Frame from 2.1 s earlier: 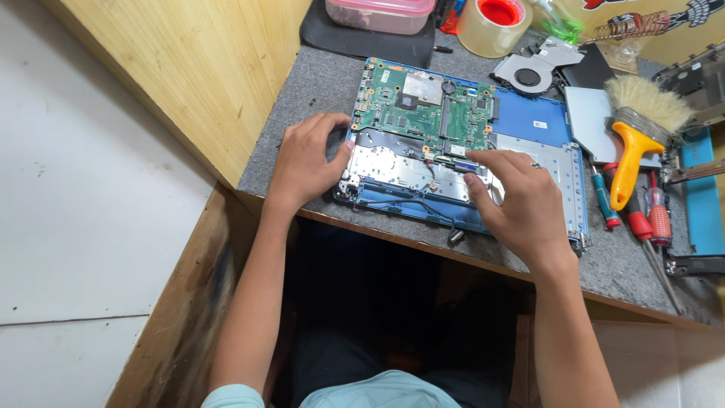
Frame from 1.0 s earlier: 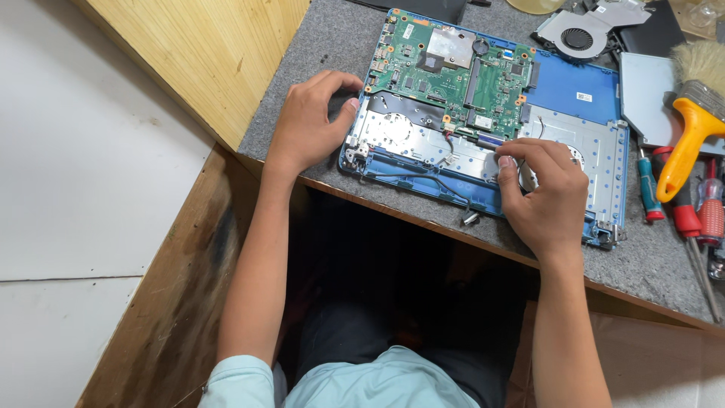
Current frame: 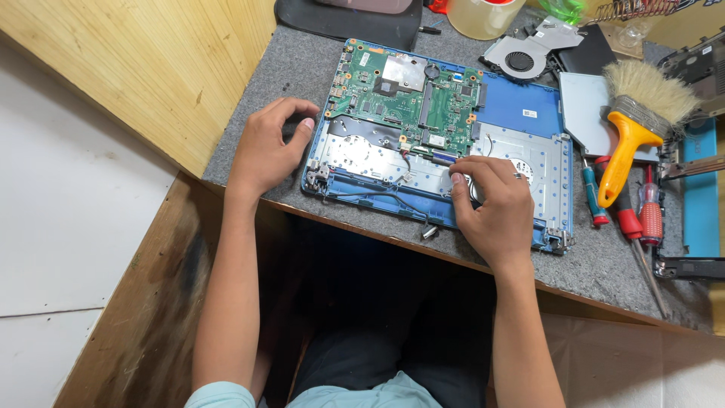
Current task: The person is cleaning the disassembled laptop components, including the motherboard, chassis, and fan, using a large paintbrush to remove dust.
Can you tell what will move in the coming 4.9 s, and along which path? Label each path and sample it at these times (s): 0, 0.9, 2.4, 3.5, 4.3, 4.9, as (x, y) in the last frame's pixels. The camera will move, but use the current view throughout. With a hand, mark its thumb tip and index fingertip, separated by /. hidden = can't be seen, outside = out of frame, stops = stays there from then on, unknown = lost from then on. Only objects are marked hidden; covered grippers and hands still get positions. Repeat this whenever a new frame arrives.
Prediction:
left hand: (309, 121)/(318, 115) (311, 120)/(320, 113) (314, 123)/(323, 112) (328, 95)/(331, 95) (344, 42)/(356, 47) (341, 51)/(341, 56)
right hand: (457, 171)/(450, 170) (458, 173)/(451, 168) (457, 177)/(452, 166) (462, 182)/(456, 171) (505, 202)/(504, 188) (506, 197)/(502, 184)

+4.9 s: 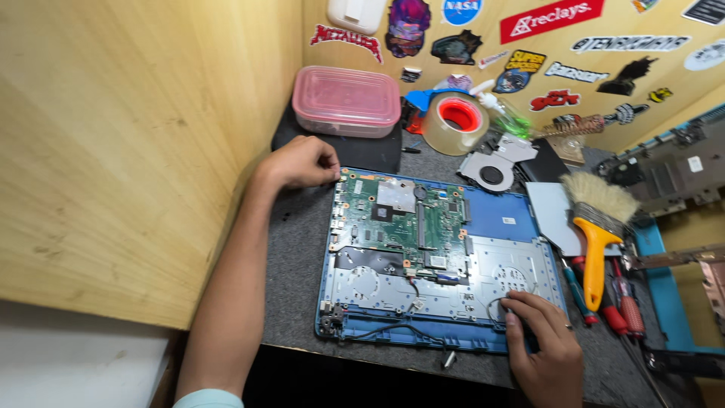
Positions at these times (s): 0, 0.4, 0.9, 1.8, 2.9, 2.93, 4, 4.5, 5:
thin black antenna wire: (495, 301) (495, 301) (495, 301) (495, 301) (476, 292) (476, 292) (469, 286) (474, 289) (479, 296)
left hand: (333, 176)/(333, 179) (330, 179)/(334, 180) (339, 176)/(335, 179) (347, 176)/(339, 178) (465, 271)/(468, 266) (465, 270)/(468, 264) (461, 265)/(458, 263) (464, 266)/(463, 261) (453, 266)/(454, 265)
right hand: (510, 315)/(504, 301) (516, 318)/(508, 303) (519, 320)/(512, 306) (521, 325)/(518, 311) (475, 291)/(474, 281) (476, 291)/(474, 280) (474, 294)/(468, 286) (474, 288)/(480, 290) (477, 288)/(481, 292)

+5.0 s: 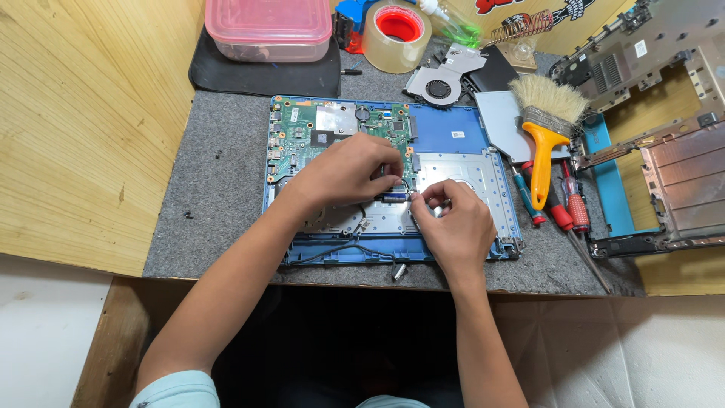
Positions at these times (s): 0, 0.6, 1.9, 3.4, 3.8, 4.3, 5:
right hand: (418, 197)/(423, 200) (419, 194)/(424, 198) (421, 192)/(423, 193) (423, 187)/(424, 192) (424, 188)/(424, 192) (420, 188)/(421, 179) (412, 176)/(404, 170)

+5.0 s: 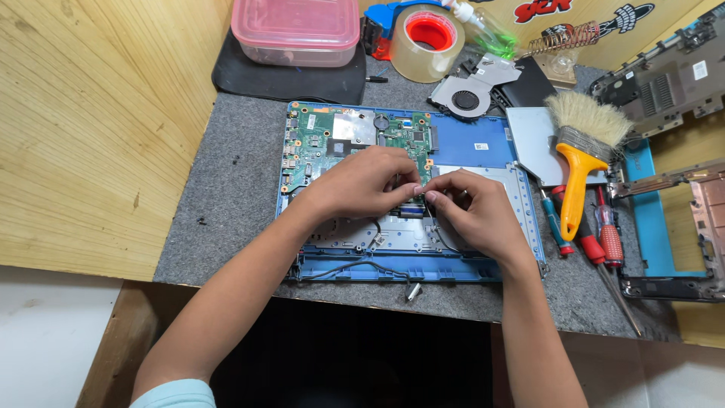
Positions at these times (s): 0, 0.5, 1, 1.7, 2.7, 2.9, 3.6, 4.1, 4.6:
thin black antenna wire: (431, 215) (431, 216) (433, 216) (428, 211) (416, 202) (416, 203) (414, 202) (417, 204) (420, 204)
right hand: (431, 194)/(424, 187) (433, 193)/(427, 188) (434, 191)/(429, 187) (428, 191)/(424, 187) (419, 199)/(416, 190) stops

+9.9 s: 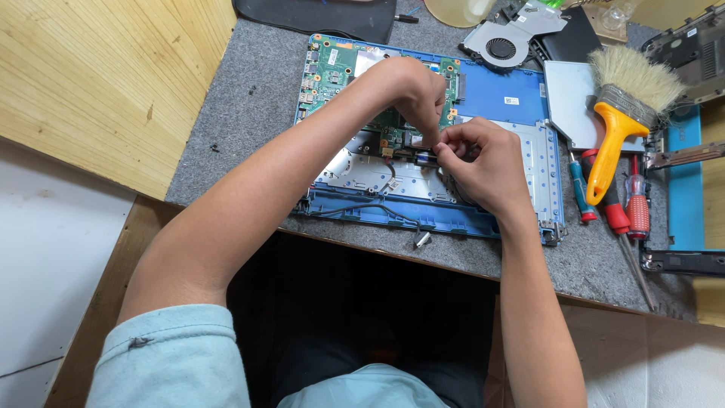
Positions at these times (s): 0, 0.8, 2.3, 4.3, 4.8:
thin black antenna wire: (437, 155) (451, 172) (438, 158) (433, 157) (432, 155)
left hand: (432, 148)/(423, 132) (437, 152)/(423, 131) (366, 43)/(364, 50) unknown
right hand: (442, 147)/(438, 146) (444, 149)/(455, 128) (434, 140)/(436, 136) (439, 143)/(432, 141) (438, 142)/(429, 142)

